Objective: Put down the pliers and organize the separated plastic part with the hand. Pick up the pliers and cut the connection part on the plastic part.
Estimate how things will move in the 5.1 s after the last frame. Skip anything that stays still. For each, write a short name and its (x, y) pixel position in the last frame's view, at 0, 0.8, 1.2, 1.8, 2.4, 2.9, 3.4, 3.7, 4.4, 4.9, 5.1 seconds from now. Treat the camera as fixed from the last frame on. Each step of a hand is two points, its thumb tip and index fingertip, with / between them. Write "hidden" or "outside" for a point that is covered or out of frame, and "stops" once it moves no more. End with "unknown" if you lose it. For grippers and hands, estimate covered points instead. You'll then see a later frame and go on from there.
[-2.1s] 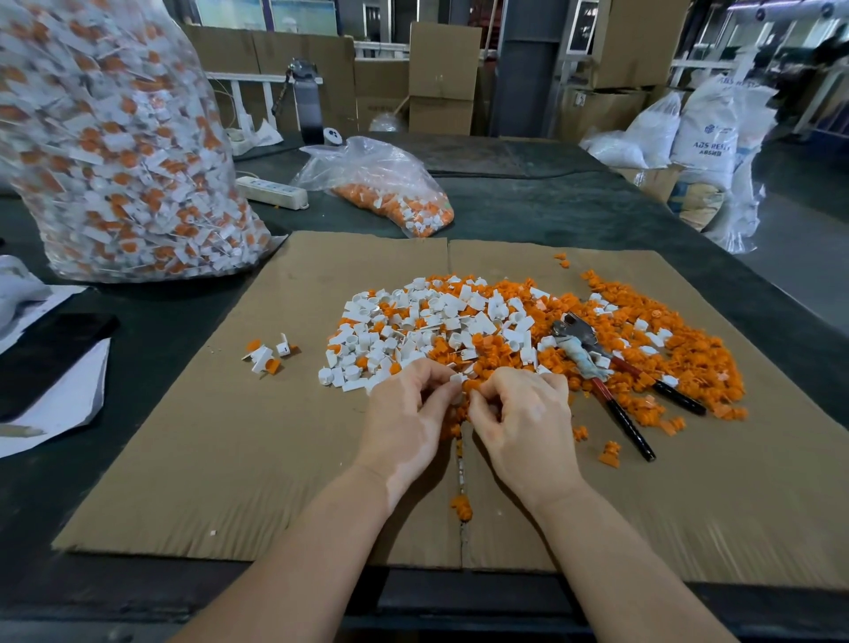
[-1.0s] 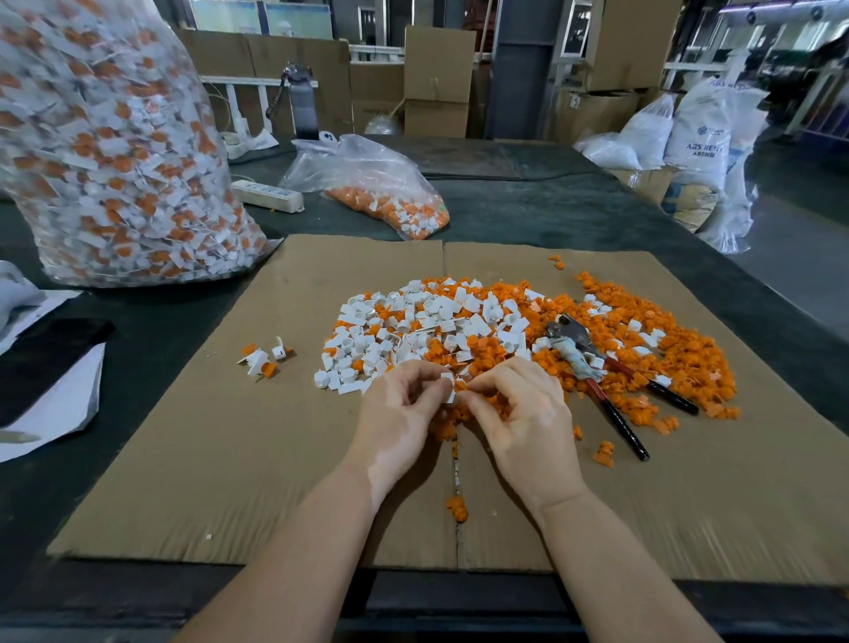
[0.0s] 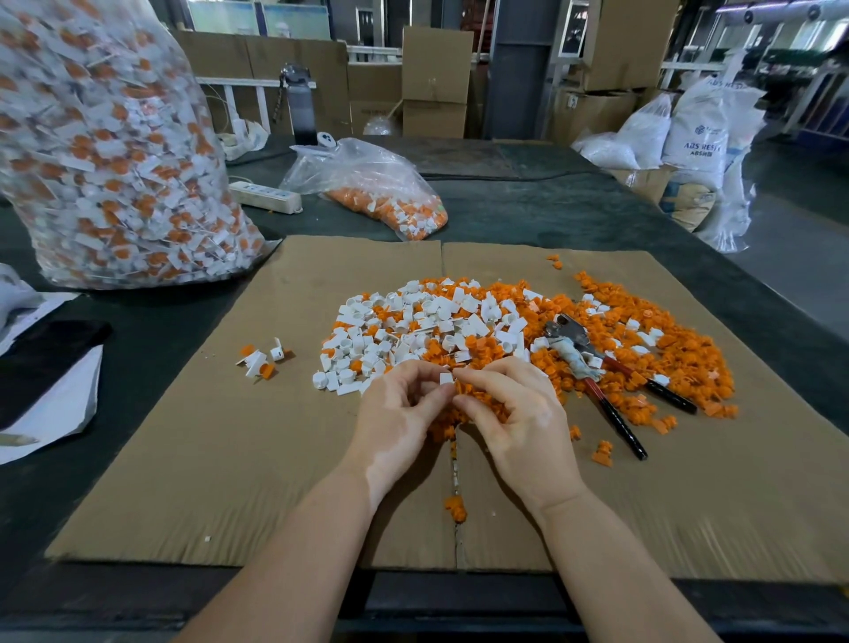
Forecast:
red and black handled pliers: (594, 369) (594, 369) (589, 362) (511, 345) (491, 368) (491, 369) (597, 361) (602, 372) stops
white and orange plastic part: (448, 381) (451, 382) (451, 381) (446, 328) (428, 334) (431, 335) (442, 360) (456, 366) (434, 379) (267, 358) (272, 357)
left hand: (453, 379)/(455, 376) (454, 381)/(453, 378) (453, 380)/(455, 378) (447, 332)/(448, 336) (433, 335)/(431, 334) (434, 332)/(431, 335) (435, 353)/(444, 342) (448, 356)/(456, 351) (436, 382)/(435, 351) (277, 358)/(277, 338) (282, 358)/(280, 338)
right hand: (458, 394)/(455, 366) (568, 348)/(597, 333) (578, 381)/(619, 365) (502, 361)/(522, 398) (483, 379)/(505, 413) (470, 373)/(498, 399) (577, 373)/(624, 362) (532, 371)/(536, 335) (458, 389)/(458, 379) (466, 395)/(462, 391) (469, 403)/(456, 395)

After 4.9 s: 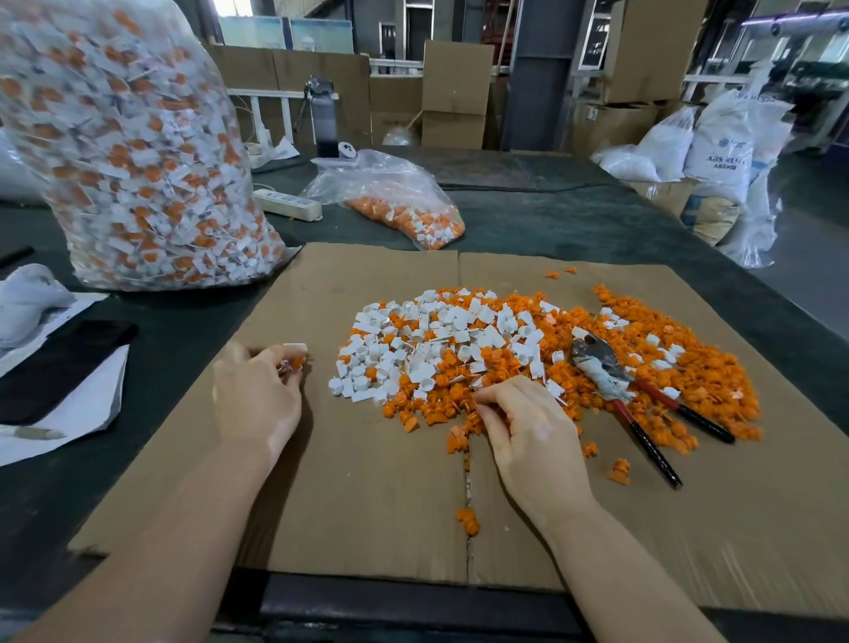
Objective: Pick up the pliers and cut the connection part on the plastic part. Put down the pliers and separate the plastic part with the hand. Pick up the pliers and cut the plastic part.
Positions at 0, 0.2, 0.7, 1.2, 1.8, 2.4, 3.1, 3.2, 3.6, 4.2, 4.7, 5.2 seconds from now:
red and black handled pliers: (624, 388) (624, 388) (624, 388) (624, 388) (624, 388) (624, 388) (624, 388) (624, 388) (624, 388) (624, 388) (613, 383) (607, 354)
white and orange plastic part: hidden hidden hidden (402, 380) (449, 370) (471, 399) (468, 398) (464, 397) (464, 397) (462, 395) (467, 390) (458, 370)
left hand: (295, 363)/(296, 343) (299, 363)/(298, 343) (380, 387)/(398, 382) (405, 368)/(410, 364) (456, 371)/(451, 363) (466, 398)/(466, 399) (466, 397)/(469, 399) (460, 395)/(464, 395) (462, 395)/(468, 391) (468, 396)/(466, 397) (467, 391)/(467, 393) (466, 366)/(464, 374)
right hand: (481, 407)/(477, 402) (483, 415)/(471, 407) (463, 437)/(456, 428) (471, 419)/(468, 421) (493, 395)/(484, 388) (486, 400)/(494, 415) (477, 411)/(488, 427) (470, 409)/(479, 413) (475, 407)/(470, 381) (481, 403)/(485, 372) (607, 401)/(643, 396) (596, 361)/(618, 364)

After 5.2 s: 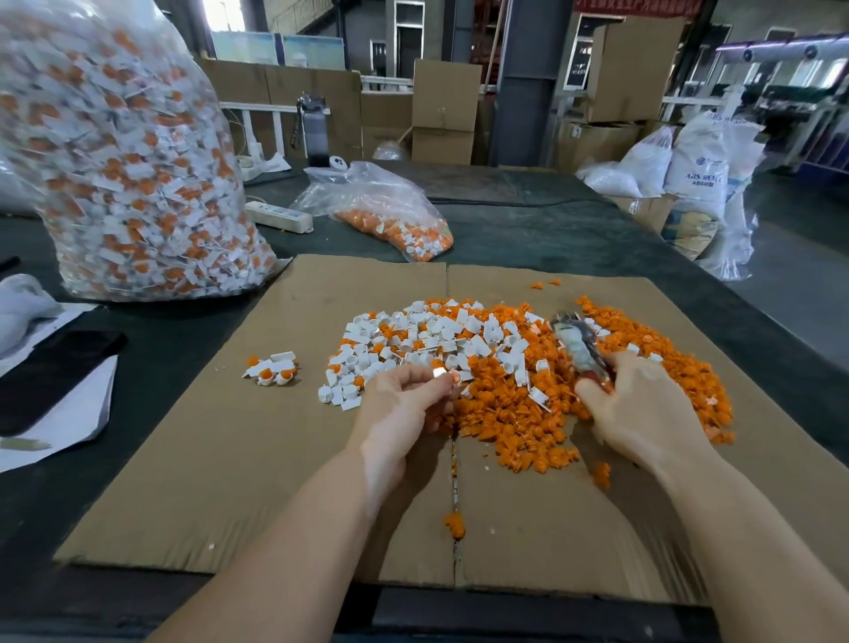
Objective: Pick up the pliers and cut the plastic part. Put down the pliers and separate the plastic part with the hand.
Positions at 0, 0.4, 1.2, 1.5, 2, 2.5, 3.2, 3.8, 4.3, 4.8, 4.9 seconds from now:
red and black handled pliers: (588, 362) (496, 389) (488, 396) (563, 371) (600, 389) stops
white and orange plastic part: (444, 377) (439, 350) (432, 355) (429, 374) (444, 392) (447, 404) (254, 367) (169, 366) stops
left hand: (453, 374)/(451, 382) (443, 355)/(438, 355) (438, 358)/(435, 358) (432, 374)/(439, 377) (433, 387)/(445, 380) (457, 414)/(457, 383) (272, 361)/(266, 354) (377, 382)/(387, 374) (406, 399)/(409, 399) (414, 397)/(417, 392) (411, 396)/(415, 394)
right hand: (578, 369)/(598, 372) (491, 395)/(500, 429) (482, 424)/(486, 409) (554, 396)/(573, 365) (535, 387)/(537, 355) (457, 414)/(454, 409) (468, 407)/(467, 403) (433, 438)/(437, 422) (453, 429)/(452, 428) (458, 429)/(456, 427) (441, 434)/(441, 427)

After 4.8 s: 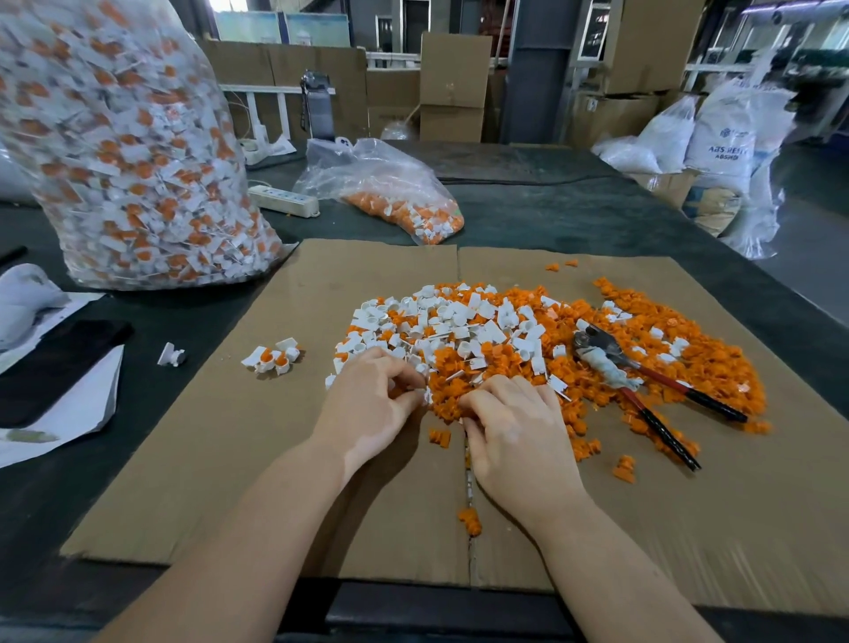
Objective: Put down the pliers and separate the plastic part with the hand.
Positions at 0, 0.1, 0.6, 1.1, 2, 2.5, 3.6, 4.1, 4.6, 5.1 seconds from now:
red and black handled pliers: (624, 377) (624, 377) (624, 377) (624, 377) (624, 377) (624, 377) (624, 377) (624, 377) (618, 371) (603, 364)
white and orange plastic part: hidden (423, 396) (424, 392) (455, 383) (468, 392) (466, 391) (461, 395) (459, 390) (464, 390) (458, 378)
left hand: (425, 386)/(428, 381) (422, 385)/(426, 383) (435, 391)/(425, 384) (465, 385)/(465, 367) (465, 386)/(471, 379) (459, 387)/(470, 385) (452, 387)/(461, 386) (465, 389)/(466, 384) (467, 394)/(467, 388) (462, 380)/(460, 376)
right hand: (471, 419)/(469, 417) (453, 425)/(453, 418) (455, 418)/(469, 422) (487, 400)/(481, 394) (485, 403)/(495, 416) (476, 402)/(481, 414) (478, 398)/(477, 386) (471, 403)/(465, 377) (616, 374)/(656, 368) (597, 372)/(630, 369)

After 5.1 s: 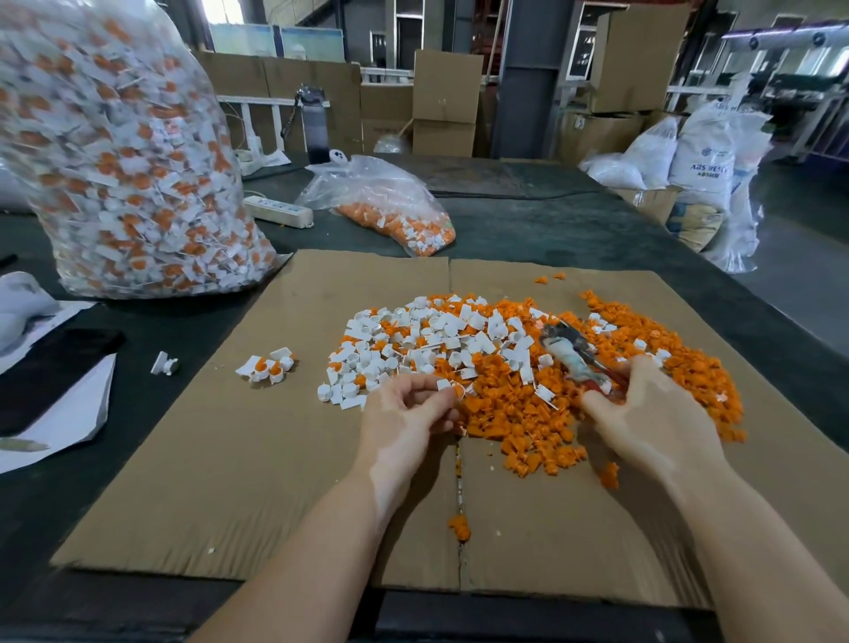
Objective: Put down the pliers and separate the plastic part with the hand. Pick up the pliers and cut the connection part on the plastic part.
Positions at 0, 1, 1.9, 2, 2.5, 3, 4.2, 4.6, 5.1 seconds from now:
red and black handled pliers: (589, 374) (490, 392) (588, 376) stops
white and orange plastic part: (450, 387) (432, 353) (444, 383) (442, 383) (444, 388) (452, 395) (403, 375) (262, 375) (200, 385)
left hand: (453, 390)/(451, 385) (437, 359)/(435, 359) (438, 375)/(443, 365) (433, 377)/(439, 366) (436, 386)/(452, 374) (460, 407)/(459, 377) (405, 372)/(407, 356) (270, 369)/(260, 354) (321, 374)/(322, 355)
right hand: (584, 382)/(615, 380) (483, 405)/(492, 431) (569, 386)/(607, 382) (567, 384)/(607, 376) (463, 412)/(453, 395) (474, 400)/(466, 390) (472, 399)/(470, 398) (469, 404)/(469, 404) (453, 424)/(445, 411)

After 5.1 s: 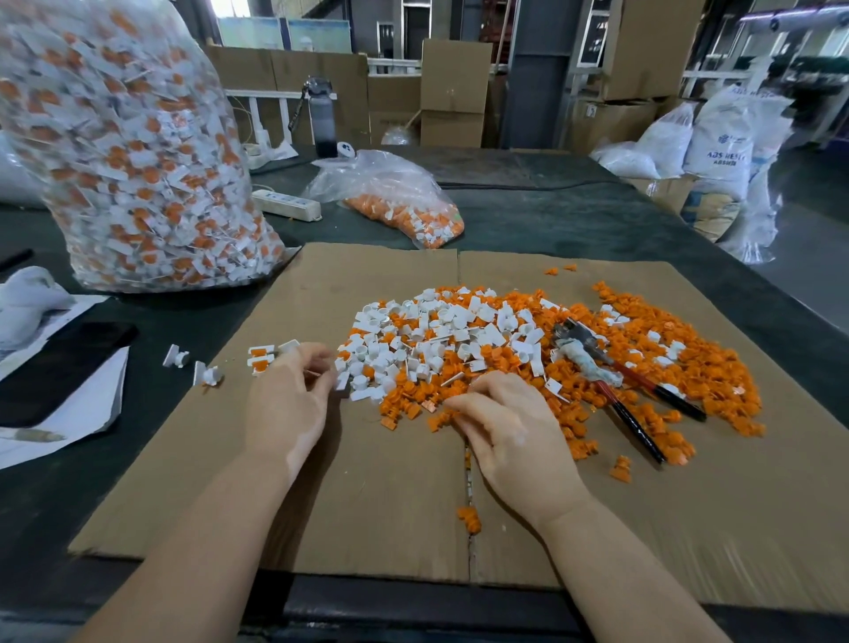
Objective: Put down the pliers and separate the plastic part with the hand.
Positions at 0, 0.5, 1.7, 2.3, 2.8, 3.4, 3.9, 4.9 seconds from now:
white and orange plastic part: hidden (421, 392) (469, 383) (467, 391) stops
left hand: (329, 367)/(330, 347) (410, 380)/(430, 375) (464, 379)/(473, 364) (465, 388)/(471, 379) (459, 389)/(468, 379) (460, 390)/(466, 379) (469, 388)/(472, 379) (470, 392)/(470, 379)
right hand: (462, 417)/(454, 403) (465, 424)/(452, 419) (496, 386)/(491, 383) (482, 397)/(492, 412) (471, 403)/(481, 406) (476, 400)/(481, 399) (476, 400)/(468, 375) (519, 372)/(528, 355)

